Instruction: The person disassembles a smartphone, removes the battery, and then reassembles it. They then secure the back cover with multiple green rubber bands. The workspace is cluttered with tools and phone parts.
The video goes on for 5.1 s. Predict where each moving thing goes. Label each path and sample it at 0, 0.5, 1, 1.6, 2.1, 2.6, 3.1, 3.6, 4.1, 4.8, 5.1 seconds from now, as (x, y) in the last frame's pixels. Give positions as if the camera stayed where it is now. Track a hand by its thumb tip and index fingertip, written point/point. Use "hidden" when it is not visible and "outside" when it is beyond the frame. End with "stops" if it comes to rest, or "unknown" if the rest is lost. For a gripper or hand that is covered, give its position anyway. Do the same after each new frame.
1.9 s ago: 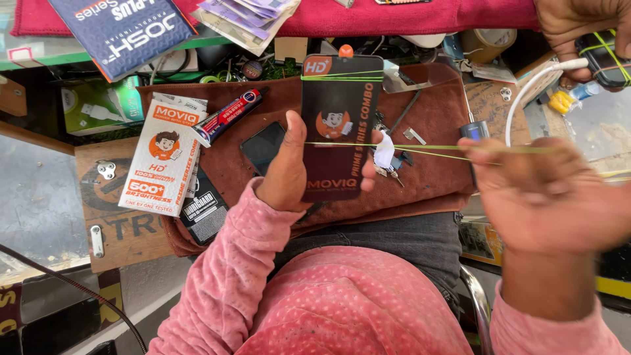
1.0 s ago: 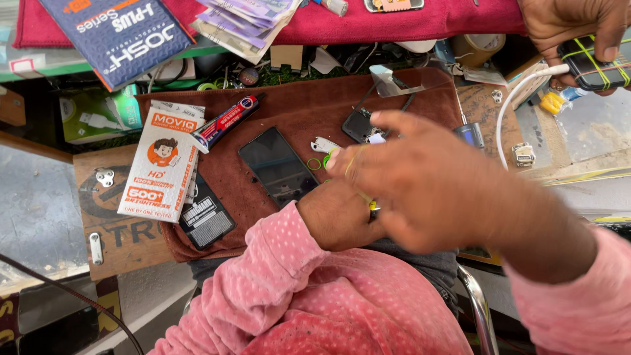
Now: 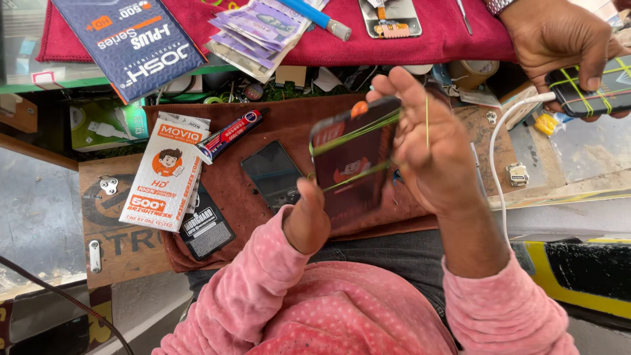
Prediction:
smartphone with MOVIQ screen film: (353, 163) (379, 183) (379, 200) (361, 200) (366, 173) (344, 151) (316, 139) (333, 150) (352, 170) (330, 149) (357, 169)
green rubber band: (426, 123) (393, 181) (400, 170) (378, 175) (364, 179) (343, 160) (316, 143) (332, 156) (349, 178) (330, 155) (355, 173)
left hand: (301, 180)/(383, 152) (367, 187)/(376, 211) (361, 181)/(377, 222) (357, 190)/(366, 217) (332, 168)/(389, 180) (306, 158)/(361, 151) (280, 137)/(340, 129) (295, 144)/(355, 144) (306, 143)/(368, 160) (277, 128)/(349, 133) (309, 142)/(375, 149)
right hand: (415, 140)/(404, 75) (389, 193)/(374, 160) (386, 186)/(375, 164) (373, 189)/(371, 156) (404, 174)/(379, 158) (390, 166)/(372, 148) (360, 188)/(354, 174) (368, 182)/(372, 176) (363, 195)/(365, 186) (365, 208)/(362, 198) (359, 201)/(358, 189)

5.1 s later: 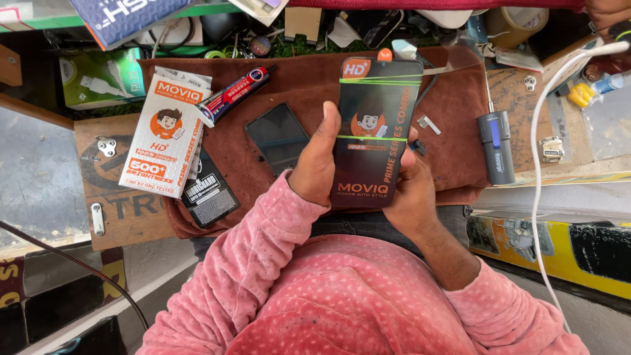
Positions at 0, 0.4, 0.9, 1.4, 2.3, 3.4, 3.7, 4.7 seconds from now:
smartphone with MOVIQ screen film: (374, 134) (366, 131) (353, 120) (376, 133) (373, 126) (351, 121) (350, 115) (355, 119)
green rubber band: (372, 138) (366, 134) (354, 124) (368, 138) (362, 135) (352, 124) (352, 119) (356, 124)
green rubber band: hidden hidden (433, 143) (443, 157) (418, 143) (414, 181) (407, 189) (405, 183)
left hand: (320, 101)/(396, 111) (316, 98)/(397, 116) (293, 95)/(390, 103) (322, 100)/(402, 120) (324, 107)/(394, 115) (295, 93)/(387, 100) (290, 89)/(387, 103) (299, 93)/(392, 110)
right hand: (373, 170)/(373, 157) (384, 165)/(380, 160) (509, 167)/(444, 154) (376, 212)/(413, 150) (359, 186)/(391, 132) (358, 210)/(385, 176) (351, 220)/(381, 199) (350, 214)/(380, 190)

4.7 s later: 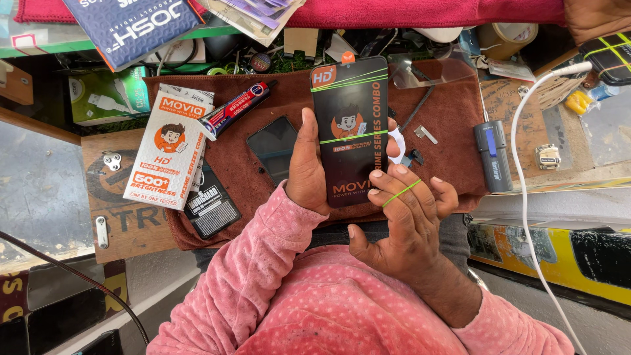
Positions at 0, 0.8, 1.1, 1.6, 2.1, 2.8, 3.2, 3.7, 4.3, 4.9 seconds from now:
green rubber band: (401, 192) (402, 192) (401, 191) (400, 191) (399, 192) (397, 188) (419, 203) (407, 204) (406, 203) (386, 202)
right hand: (349, 223)/(377, 199) (350, 221)/(377, 198) (350, 221)/(377, 198) (350, 220)/(376, 197) (349, 221)/(374, 199) (349, 218)/(374, 193) (372, 208)/(394, 213) (374, 213)/(385, 211) (358, 220)/(374, 209) (349, 222)/(364, 209)

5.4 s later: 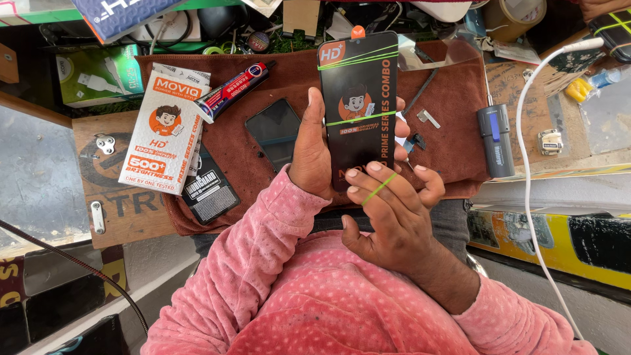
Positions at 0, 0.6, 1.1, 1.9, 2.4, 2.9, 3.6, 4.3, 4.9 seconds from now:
smartphone with MOVIQ screen film: (360, 111) (398, 129) (375, 177) (378, 173) (395, 170) (333, 127) (419, 187) (397, 170) (379, 165)
green rubber band: (360, 117) (405, 146) (369, 186) (378, 191) (358, 171) (335, 147) hidden hidden hidden
green rubber band: (380, 188) (426, 154) (473, 120) (441, 145) (419, 162) (422, 133) (411, 163) (408, 148) (393, 173)
left hand: (305, 87)/(395, 102) (330, 126)/(413, 89) (380, 141)/(404, 172) (407, 155)/(410, 143) (398, 169)/(400, 159) (335, 88)/(342, 81) (409, 191)/(419, 176) (390, 170)/(396, 156) (377, 184)/(375, 173)
right hand: (344, 212)/(356, 195) (381, 178)/(428, 127) (429, 175)/(453, 111) (425, 152)/(424, 123) (392, 179)/(403, 136) (562, 194)/(511, 202) (460, 132)/(408, 150) (502, 198)/(383, 156) (433, 197)/(375, 193)

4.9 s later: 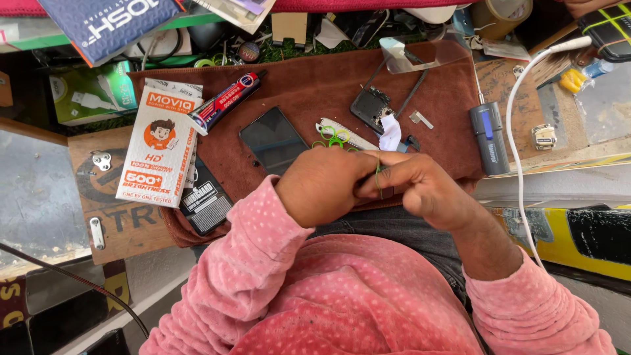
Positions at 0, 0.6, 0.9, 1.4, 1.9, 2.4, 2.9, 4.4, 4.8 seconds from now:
smartphone with MOVIQ screen film: (366, 168) (350, 164) (353, 137) (396, 183) (392, 213) (382, 250) (379, 266) (351, 222) (363, 192)
green rubber band: hidden (347, 179) (357, 147) (402, 181) (386, 213) (365, 254) (370, 272) (351, 220) (361, 196)
green rubber band: (379, 176) (363, 122) (342, 88) (351, 220) (338, 253) hidden hidden (342, 289) (387, 248)
left hand: (366, 186)/(364, 175) (352, 123)/(364, 125) (307, 91)/(350, 88) (371, 142)/(412, 171) (394, 203)/(413, 191) (360, 282)/(373, 241) (358, 293)/(376, 264) (347, 228)/(375, 180) (371, 215)/(337, 150)
right hand: (417, 198)/(364, 195) (454, 148)/(431, 126) (413, 160)/(372, 152) (480, 115)/(439, 124) (455, 170)/(432, 179) (419, 248)/(401, 244) (416, 270)/(399, 262) (376, 216)/(375, 187) (392, 194)/(373, 177)

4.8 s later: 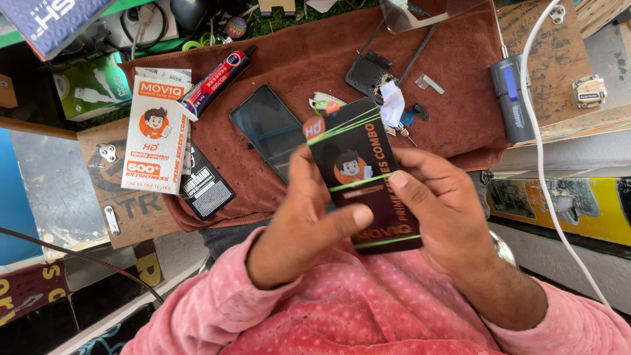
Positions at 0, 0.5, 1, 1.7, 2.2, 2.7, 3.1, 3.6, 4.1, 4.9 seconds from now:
smartphone with MOVIQ screen film: (363, 177) (363, 233) (363, 233) (369, 237) (368, 242) stops
green rubber band: (361, 182) (351, 242) (357, 241) stops
green rubber band: (388, 241) (391, 287) (386, 293) (389, 297) (390, 301) stops
left hand: (366, 207)/(332, 130) (349, 214)/(343, 209) (360, 219)/(359, 200) (370, 219)/(373, 210) (372, 225)/(369, 216) (376, 228)/(371, 219) (374, 224)/(373, 216) (377, 221)/(377, 213) stops
right hand: (398, 179)/(379, 158) (394, 239)/(376, 216) (396, 206)/(397, 212) (397, 205)/(387, 199) (398, 205)/(393, 206) (399, 207)/(386, 202) (398, 203)/(386, 200) (400, 199)/(387, 198) stops

